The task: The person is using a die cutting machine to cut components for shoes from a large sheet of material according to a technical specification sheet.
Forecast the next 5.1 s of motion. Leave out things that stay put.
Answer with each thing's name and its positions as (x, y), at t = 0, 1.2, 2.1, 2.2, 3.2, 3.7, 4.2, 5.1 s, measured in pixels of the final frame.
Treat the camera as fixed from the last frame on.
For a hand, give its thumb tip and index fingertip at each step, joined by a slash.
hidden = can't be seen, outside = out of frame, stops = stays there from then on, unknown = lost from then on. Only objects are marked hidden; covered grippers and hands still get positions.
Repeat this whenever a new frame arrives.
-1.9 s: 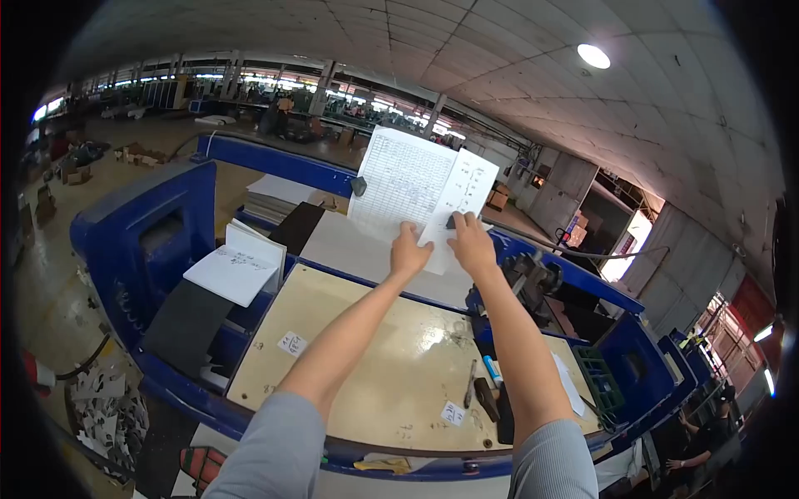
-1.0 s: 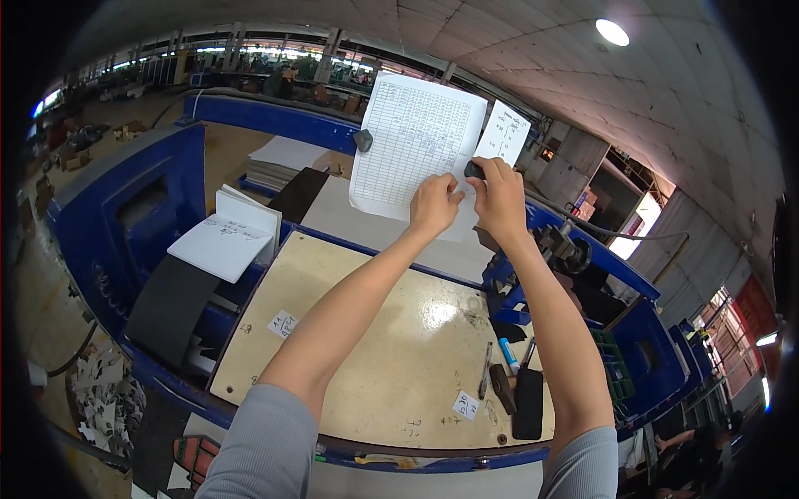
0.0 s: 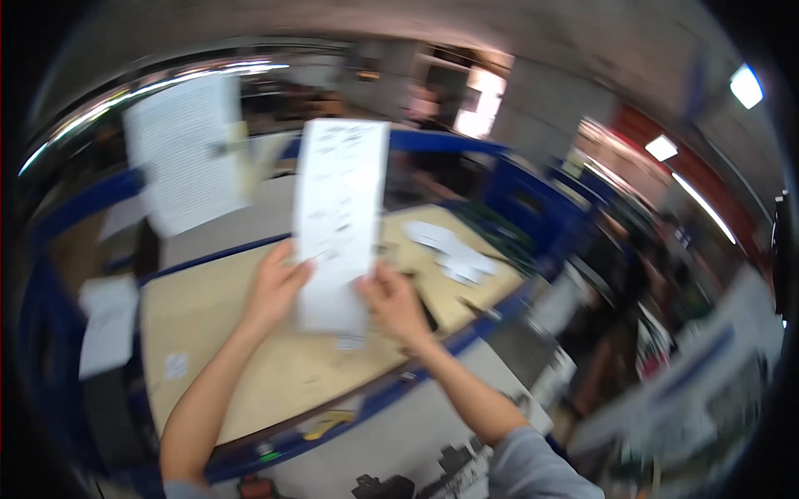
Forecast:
white paper strip with handwriting: (340, 225) (513, 412) (494, 405) (494, 405) (500, 374) (473, 367) (468, 363) (458, 363)
left hand: (311, 264)/(310, 250) (493, 479)/(482, 475) (470, 467)/(469, 458) (468, 468)/(468, 459) (518, 403)/(513, 400) (495, 385)/(486, 381) (483, 375)/(471, 371) (476, 381)/(461, 372)
right hand: (358, 282)/(355, 272) (520, 427)/(510, 429) (504, 418)/(494, 420) (504, 419)/(493, 421) (546, 382)/(543, 373) (519, 399)/(517, 371) (507, 398)/(498, 368) (503, 400)/(497, 374)

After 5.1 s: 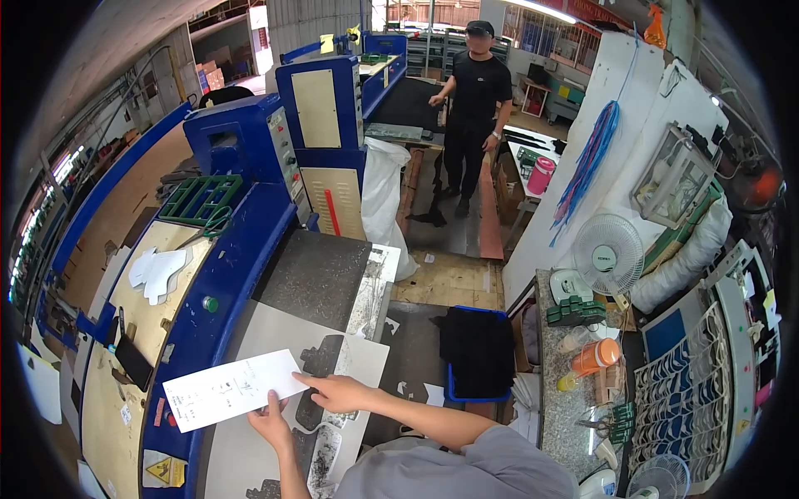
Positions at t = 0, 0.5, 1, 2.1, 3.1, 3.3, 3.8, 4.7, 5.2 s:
white paper strip with handwriting: (235, 389) (262, 383) (286, 364) (391, 313) (443, 234) (441, 228) (351, 319) (296, 286) (276, 275)
left hand: (269, 393)/(256, 388) (292, 402)/(281, 394) (310, 400)/(302, 387) (361, 425)/(362, 415) (375, 444)/(376, 435) (373, 444)/(374, 435) (356, 437)/(356, 428) (282, 370)/(277, 352) (287, 298)/(284, 287)
right hand: (315, 397)/(290, 373) (335, 383)/(329, 368) (338, 390)/(343, 395) (406, 338)/(406, 332) (452, 275)/(455, 266) (450, 268)/(453, 260) (376, 349)/(375, 339) (337, 332)/(337, 314) (327, 299)/(318, 270)

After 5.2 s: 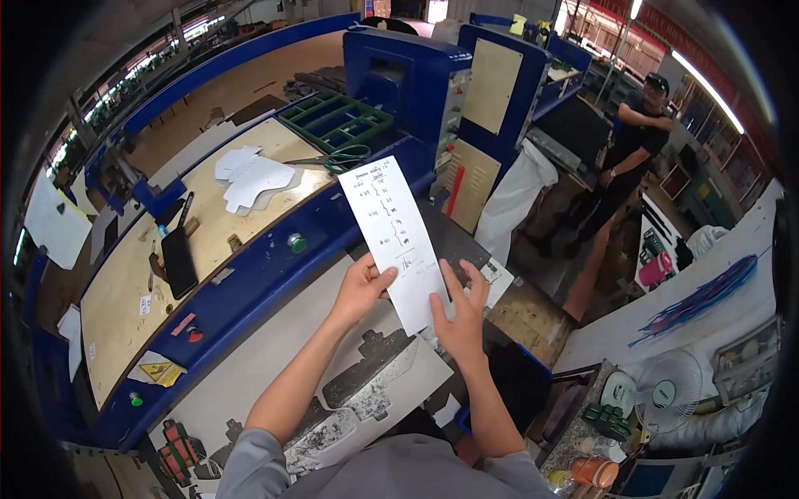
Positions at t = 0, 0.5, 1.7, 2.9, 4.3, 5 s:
white paper strip with handwriting: (397, 243) (386, 232) (362, 338) (402, 283) (351, 284) (340, 343)
left hand: (395, 273)/(397, 258) (391, 269)/(380, 239) (348, 358)/(344, 338) (349, 385)/(352, 376) (346, 321)/(333, 292) (338, 359)/(334, 347)
right hand: (437, 299)/(447, 266) (434, 278)/(434, 262) (377, 370)/(381, 366) (408, 337)/(404, 332) (373, 341)/(372, 331) (372, 356)/(380, 367)

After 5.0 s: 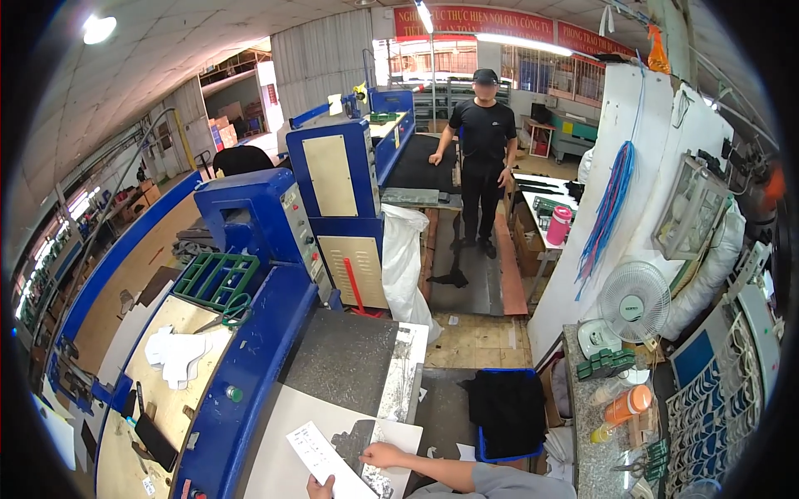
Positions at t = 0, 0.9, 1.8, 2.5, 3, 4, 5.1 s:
white paper strip with handwriting: (327, 464) (330, 467) (328, 467) (331, 471) (328, 462) (399, 463) (375, 462)
left hand: (334, 478)/(325, 470) (322, 475)/(323, 469) (321, 476)/(323, 471) (322, 479)/(323, 473) (322, 468)/(324, 462) (387, 474)/(387, 468) (363, 471)/(364, 463)
right hand: (360, 461)/(373, 465) (359, 456)/(374, 459) (359, 457)/(372, 459) (359, 459)/(372, 461) (390, 435)/(397, 440) (473, 497)/(476, 494) (468, 485)/(470, 490)

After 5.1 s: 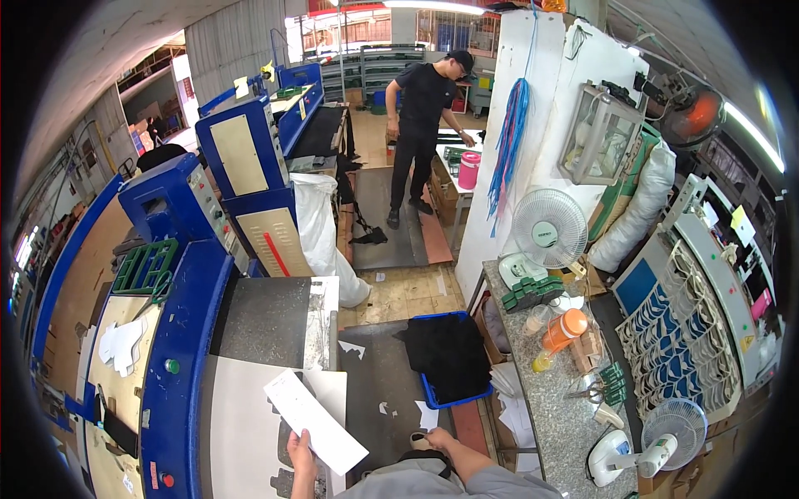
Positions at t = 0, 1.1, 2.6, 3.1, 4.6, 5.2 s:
white paper strip with handwriting: (313, 420) (296, 446) outside hidden hidden hidden
left hand: (304, 431)/(304, 424) (299, 468)/(298, 460) outside outside outside outside
right hand: (421, 436)/(425, 441) (364, 406)/(361, 408) (144, 498)/(134, 491) outside outside outside

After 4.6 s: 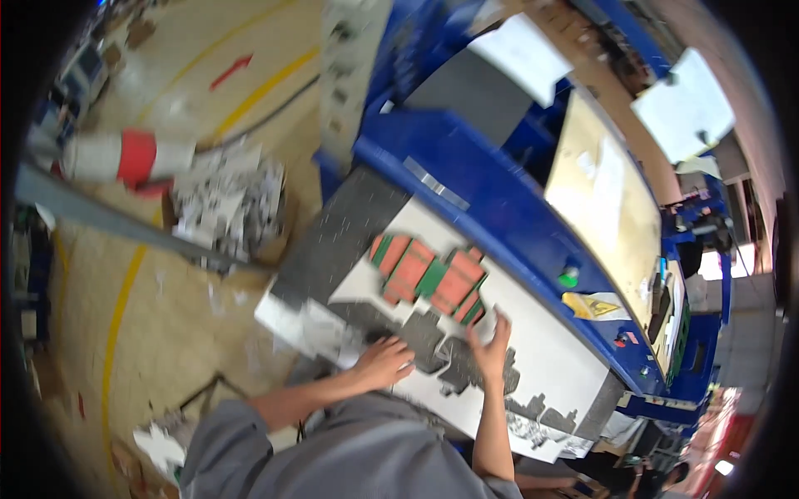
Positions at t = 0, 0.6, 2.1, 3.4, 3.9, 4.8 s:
green and red cutting die: (431, 277) (428, 275) (432, 313) (434, 305) (436, 270) hidden
left hand: (410, 366)/(407, 357) (368, 272)/(367, 234) (385, 314)/(377, 279) (377, 304)/(375, 266) (372, 319)/(371, 308) (422, 338)/(416, 335)
right hand: (469, 331)/(496, 309) (442, 321)/(470, 303) (457, 356)/(482, 333) (461, 352)/(484, 328) (527, 327)/(528, 322) (439, 364)/(451, 358)

